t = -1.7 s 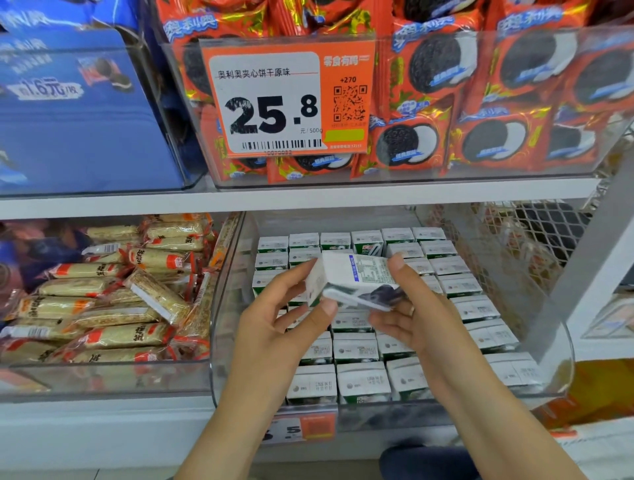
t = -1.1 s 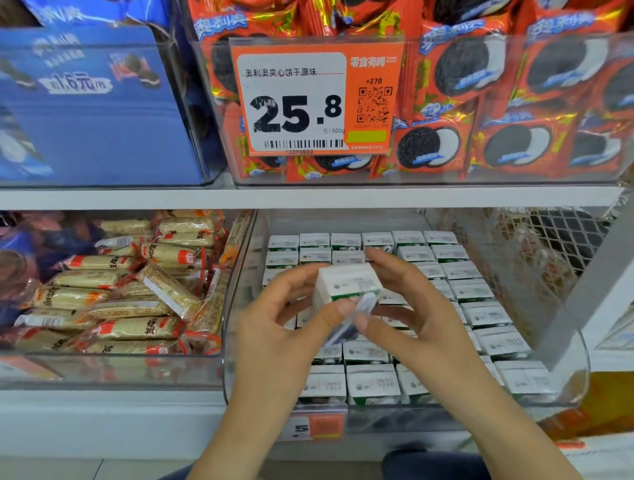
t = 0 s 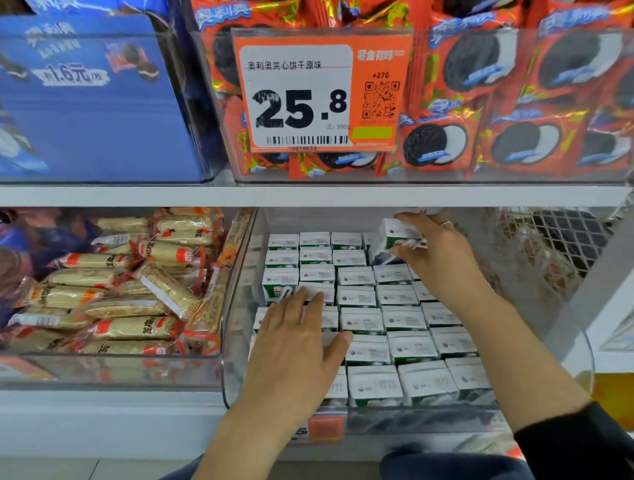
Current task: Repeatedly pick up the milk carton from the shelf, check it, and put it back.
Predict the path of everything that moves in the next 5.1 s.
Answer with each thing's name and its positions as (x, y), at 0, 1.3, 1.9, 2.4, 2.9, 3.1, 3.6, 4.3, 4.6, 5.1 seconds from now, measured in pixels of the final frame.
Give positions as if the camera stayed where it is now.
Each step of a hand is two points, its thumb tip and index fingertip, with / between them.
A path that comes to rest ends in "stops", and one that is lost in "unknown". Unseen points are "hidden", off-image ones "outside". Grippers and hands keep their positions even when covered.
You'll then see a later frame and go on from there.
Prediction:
white and green drink carton: (398, 240) hidden (383, 255) stops
white and green drink carton: (391, 273) (396, 263) (400, 312) (365, 313) (356, 306) (339, 289) (343, 289) (354, 285) (358, 294) (369, 302)
left hand: (347, 323)/(319, 273) (348, 323)/(324, 276) (347, 295)/(352, 276) (380, 346)/(371, 277) (371, 337)/(361, 277) (365, 319)/(339, 266) (368, 319)/(337, 257) (384, 315)/(344, 254) (374, 312)/(348, 260) (372, 307)/(367, 270)
right hand: (393, 247)/(397, 213) (388, 258)/(394, 240) (424, 275)/(414, 290) (382, 279)/(366, 284) (389, 274)/(363, 270) (374, 295)/(354, 262) (367, 307)/(351, 263) (371, 303)/(362, 256) (385, 283)/(368, 252) (389, 285)/(383, 253)

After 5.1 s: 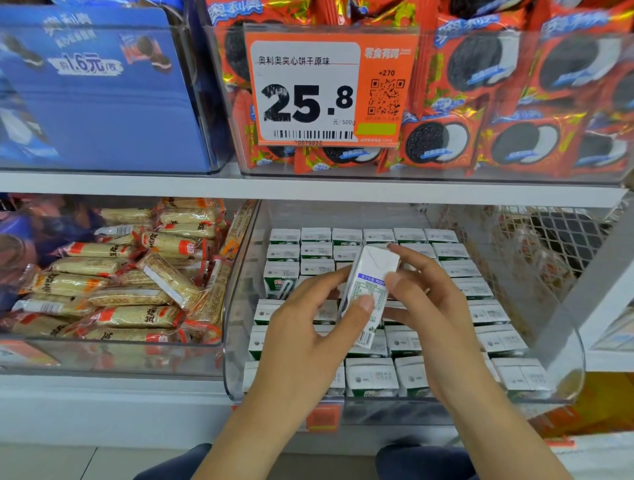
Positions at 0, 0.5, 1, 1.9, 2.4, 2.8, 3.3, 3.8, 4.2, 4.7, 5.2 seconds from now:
white and green drink carton: (369, 295) (382, 275) (355, 270) (350, 266) (354, 267) (371, 286) (358, 286) (356, 291) (365, 289) (356, 295) (365, 315)
left hand: (371, 299)/(368, 264) (394, 320)/(370, 264) (376, 301)/(337, 255) (344, 273)/(336, 264) (320, 270)/(341, 285) (349, 293)/(326, 249) (376, 319)/(354, 263) (358, 317)/(369, 278) (362, 296)/(369, 282) (357, 299)/(358, 270) (360, 300)/(379, 300)
right hand: (389, 279)/(383, 247) (408, 265)/(383, 248) (392, 262)/(366, 262) (392, 271)/(368, 261) (385, 279)/(378, 247) (380, 278)/(396, 247) (361, 286)/(389, 242) (368, 299)/(366, 267) (376, 276)/(370, 244) (374, 280)/(371, 242) (389, 332)/(390, 287)

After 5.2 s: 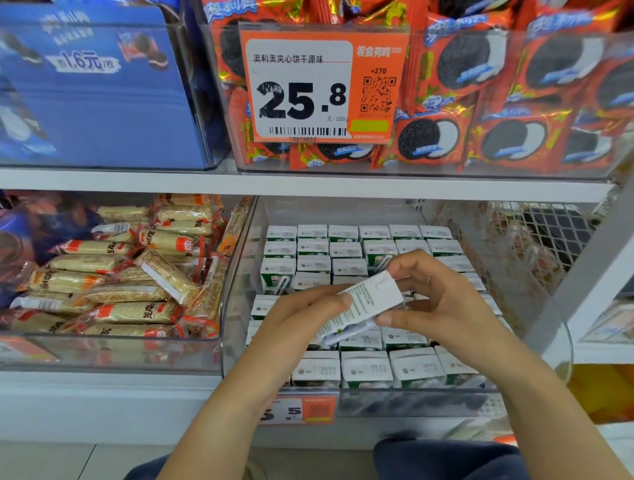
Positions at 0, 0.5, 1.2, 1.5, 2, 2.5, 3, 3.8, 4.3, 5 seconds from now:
white and green drink carton: (359, 308) (393, 240) (383, 264) stops
white and green drink carton: hidden (389, 286) (389, 286) (389, 286) (394, 275) (385, 292) (359, 292) (355, 286) (350, 288) (361, 291)
left hand: (354, 294)/(373, 294) (329, 301)/(305, 264) (328, 304)/(305, 265) (329, 303)/(305, 265) (329, 303)/(305, 264) (336, 282)/(333, 254) (367, 329)/(359, 262) (363, 320)/(349, 260) (368, 319)/(348, 271) (369, 315)/(367, 272)
right hand: (383, 324)/(384, 281) (398, 242)/(407, 216) (394, 266)/(386, 259) (389, 284)/(378, 269) (377, 281)/(376, 265) (405, 260)/(396, 267) (377, 265)/(367, 264) (363, 289)/(358, 250) (357, 290)/(360, 249) (363, 291)/(361, 251)

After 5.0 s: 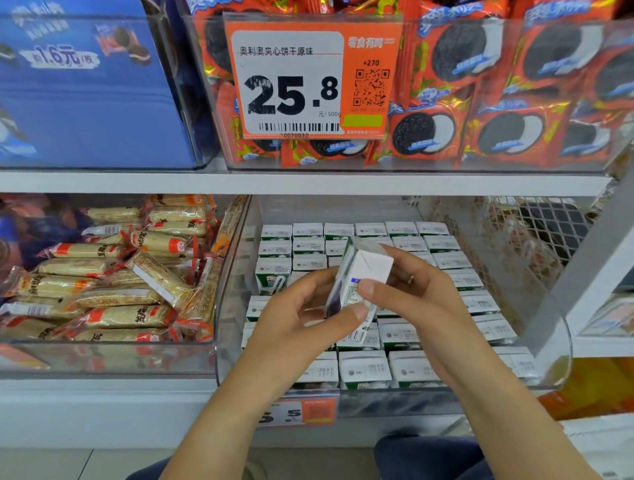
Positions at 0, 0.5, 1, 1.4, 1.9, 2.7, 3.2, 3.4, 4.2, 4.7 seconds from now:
white and green drink carton: (358, 290) (352, 279) (349, 282) (360, 282) (367, 282) (333, 256) (412, 251) (405, 253) (382, 282) (377, 282)
left hand: (365, 314)/(363, 271) (364, 311)/(357, 261) (345, 300)/(357, 274) (359, 301)/(368, 263) (353, 300)/(352, 253) (290, 260)/(319, 263) (330, 300)/(318, 269) (331, 307)/(318, 273) stops
right hand: (360, 290)/(357, 249) (345, 303)/(356, 241) (375, 270)/(366, 245) (378, 266)/(370, 234) (389, 253)/(367, 265) (365, 287)/(360, 251) (411, 256)/(432, 229) (405, 261)/(414, 229) (386, 280)/(370, 270) (381, 306)/(377, 287)

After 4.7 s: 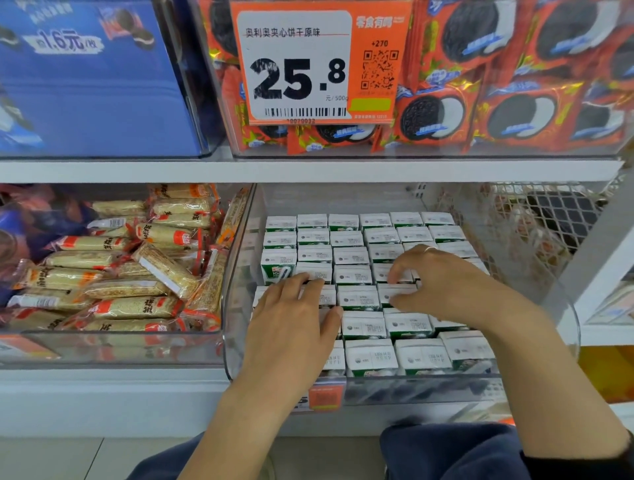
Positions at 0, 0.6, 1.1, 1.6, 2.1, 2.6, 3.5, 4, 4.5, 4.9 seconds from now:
white and green drink carton: (394, 295) (407, 280) (384, 281) (362, 294) (343, 271) (346, 270) (360, 279) (364, 272) (357, 273) (355, 280)
left hand: (337, 299)/(323, 264) (337, 297)/(324, 261) (371, 291)/(350, 240) (377, 328)/(367, 258) (364, 304)/(344, 247) (367, 302)/(347, 247) (365, 313)/(359, 255) (379, 306)/(369, 262) (342, 297)/(352, 252) (342, 301)/(360, 266)
right hand: (386, 295)/(383, 277) (388, 277)/(389, 260) (403, 242)/(385, 254) (380, 251)/(357, 263) (378, 265)/(350, 243) (362, 289)/(351, 235) (349, 314)/(349, 245) (359, 275)/(376, 233) (363, 279)/(368, 238) (348, 282)/(368, 242)

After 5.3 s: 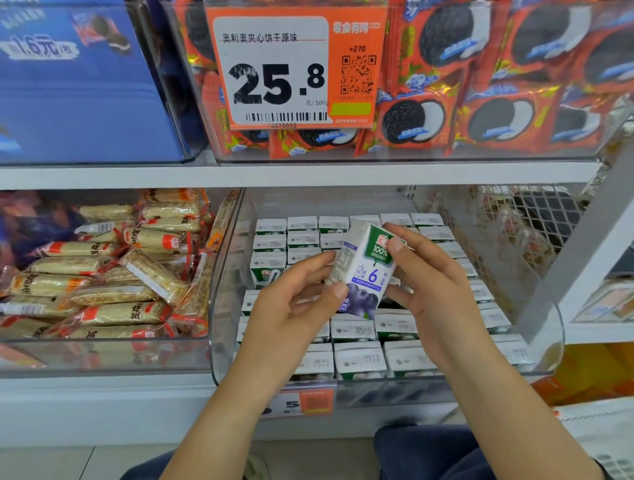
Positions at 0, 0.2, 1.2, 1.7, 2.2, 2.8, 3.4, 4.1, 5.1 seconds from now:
white and green drink carton: (364, 269) (357, 263) (330, 254) (323, 256) (388, 243) (403, 275) (393, 288) (387, 296) hidden
white and green drink carton: (395, 324) (395, 324) (395, 324) (395, 324) (395, 324) (395, 324) (395, 324) (395, 324) (367, 291)
left hand: (345, 292)/(343, 253) (362, 303)/(347, 257) (326, 271)/(310, 224) (281, 250)/(298, 260) (340, 287)/(330, 253) (346, 310)/(324, 263) (346, 310)/(326, 263) (346, 310)/(326, 263) (380, 308)/(367, 254)
right hand: (391, 244)/(377, 227) (392, 243)/(381, 239) (366, 246)/(353, 262) (362, 264)/(360, 241) (415, 243)/(418, 217) (394, 285)/(398, 245) (382, 301)/(370, 266) (376, 335)/(370, 303) (381, 245)/(359, 265)

